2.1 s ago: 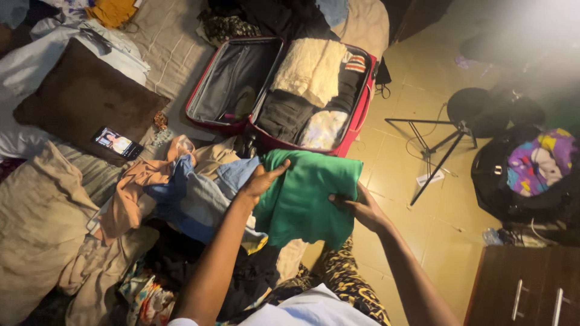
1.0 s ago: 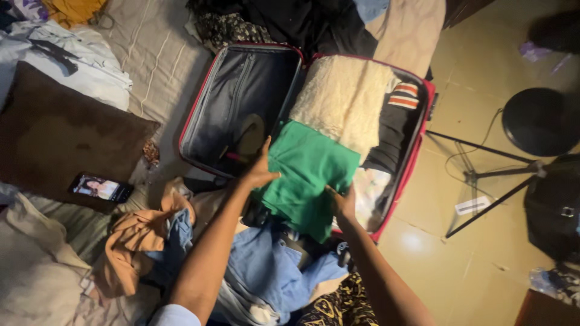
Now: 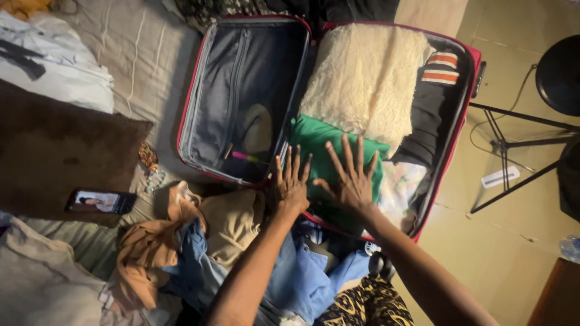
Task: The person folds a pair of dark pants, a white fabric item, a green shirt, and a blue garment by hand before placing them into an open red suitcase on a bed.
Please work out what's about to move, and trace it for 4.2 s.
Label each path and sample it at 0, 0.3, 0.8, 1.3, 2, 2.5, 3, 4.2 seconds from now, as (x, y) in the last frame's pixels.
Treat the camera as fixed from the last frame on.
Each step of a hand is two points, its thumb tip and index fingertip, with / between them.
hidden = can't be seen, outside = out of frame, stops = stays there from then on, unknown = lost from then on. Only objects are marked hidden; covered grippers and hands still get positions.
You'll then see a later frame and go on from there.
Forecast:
green shirt: (333, 168) (324, 160) (328, 162) (324, 164) (329, 183) (329, 233) stops
blue garment: (299, 276) (299, 276) (299, 276) (299, 276) (299, 276) (299, 276) (299, 276) outside
left hand: (315, 201)/(311, 151) (287, 198)/(287, 148) (285, 190)/(289, 147) (284, 162)/(287, 133) (331, 152)/(318, 123) (326, 233)/(303, 215) outside outside
right hand: (316, 186)/(329, 148) (317, 204)/(326, 157) (315, 208)/(322, 162) (310, 192)/(327, 153) (321, 172)/(322, 141) (334, 240)/(328, 218) outside outside

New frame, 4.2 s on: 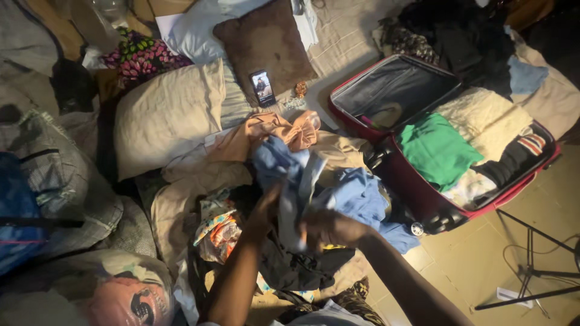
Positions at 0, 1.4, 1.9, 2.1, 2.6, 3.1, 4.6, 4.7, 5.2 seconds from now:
blue garment: (317, 195) (392, 227) outside outside (418, 312) outside (442, 308) (451, 315) (449, 323)
left hand: (293, 185)/(296, 189) (395, 223)/(409, 227) (411, 315)/(417, 296) outside/(478, 310) (463, 307)/(474, 309) outside (457, 280)/(446, 280) (479, 313)/(465, 303) outside/(481, 309)
right hand: (311, 222)/(306, 227) (449, 303)/(443, 289) outside outside outside outside outside outside outside

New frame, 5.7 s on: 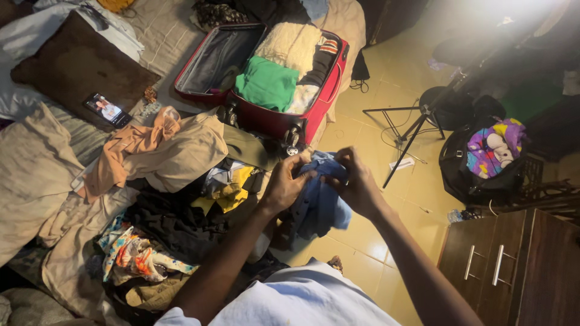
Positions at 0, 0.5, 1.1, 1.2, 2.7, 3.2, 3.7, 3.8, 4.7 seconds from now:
blue garment: (319, 197) (318, 201) (336, 209) (336, 210) (334, 213) (324, 208) (316, 210) (315, 211) (315, 186)
left hand: (319, 175)/(316, 171) (302, 167)/(303, 167) (320, 191)/(325, 169) (319, 190)/(326, 171) (324, 188)/(329, 178) (325, 186)/(324, 178) (320, 178)/(322, 183) (320, 181)/(321, 183) (323, 150)/(323, 160)
right hand: (326, 179)/(337, 162) (330, 179)/(332, 187) (338, 184)/(331, 186) (339, 186)/(332, 186) (338, 185)/(335, 183) (338, 192)/(333, 179) (322, 189)/(324, 182) (321, 192)/(323, 183) (323, 193)/(330, 178)

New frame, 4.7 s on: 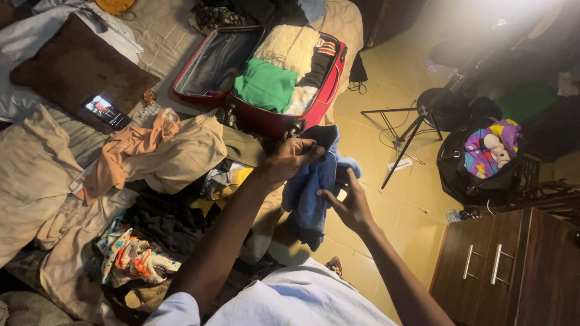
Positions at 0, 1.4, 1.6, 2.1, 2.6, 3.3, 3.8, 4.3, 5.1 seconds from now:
blue garment: (314, 186) (307, 182) (310, 198) (323, 198) (350, 199) (326, 213) (319, 209) (327, 202) (319, 210)
left hand: (321, 149)/(321, 159) (305, 125)/(303, 126) (318, 156)/(304, 150) (316, 193)/(317, 183) (313, 179)/(317, 183) (337, 174)/(335, 173) (333, 174)/(335, 173) (334, 177)/(332, 171) (329, 177)/(325, 171)
right hand: (321, 193)/(329, 178) (327, 178)/(329, 182) (331, 169)/(324, 170) (344, 163)/(338, 164) (413, 157)/(401, 159) (348, 175)/(345, 179) (347, 177)/(340, 179) (341, 178)/(347, 163) (333, 181)/(334, 173)

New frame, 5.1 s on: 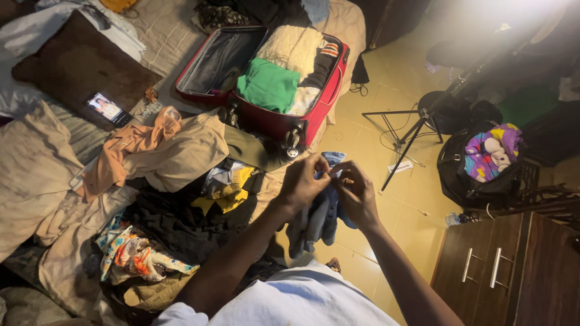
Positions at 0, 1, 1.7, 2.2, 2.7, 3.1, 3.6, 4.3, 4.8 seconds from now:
blue garment: (319, 208) (312, 194) (333, 214) (327, 207) (320, 209) (321, 214) (326, 215) (323, 215) (331, 204)
left hand: (329, 175)/(325, 169) (305, 160)/(301, 152) (293, 187)/(292, 183) (328, 173)/(333, 173) (330, 178)/(332, 172) (333, 181)/(334, 177) (325, 179)/(336, 171) (322, 168)/(329, 159) (323, 172)/(319, 168)
right hand: (333, 179)/(333, 171) (336, 200)/(340, 199) (386, 177)/(381, 178) (349, 180)/(348, 181) (338, 182)/(341, 184) (334, 185)/(339, 188) (330, 182)/(332, 178) (330, 167)/(333, 162) (349, 164)/(354, 157)

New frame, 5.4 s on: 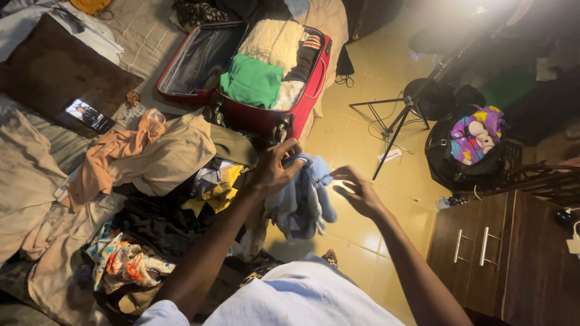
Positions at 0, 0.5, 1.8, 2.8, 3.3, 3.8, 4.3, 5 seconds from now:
blue garment: (302, 195) (296, 187) (314, 207) (311, 209) (305, 208) (312, 209) stops
left hand: (303, 161)/(298, 153) (276, 151)/(268, 149) (328, 169)/(328, 166) (325, 174)/(323, 169) (317, 170)/(315, 161) (318, 164)/(317, 161) (323, 169)/(323, 171) (320, 168)/(319, 168)
right hand: (333, 189)/(333, 177) (331, 181)/(330, 179) (338, 169)/(334, 171) (327, 174)/(331, 163) (321, 169)/(325, 169) (326, 165)/(328, 165) (325, 171)/(328, 166) (321, 174)/(326, 169)

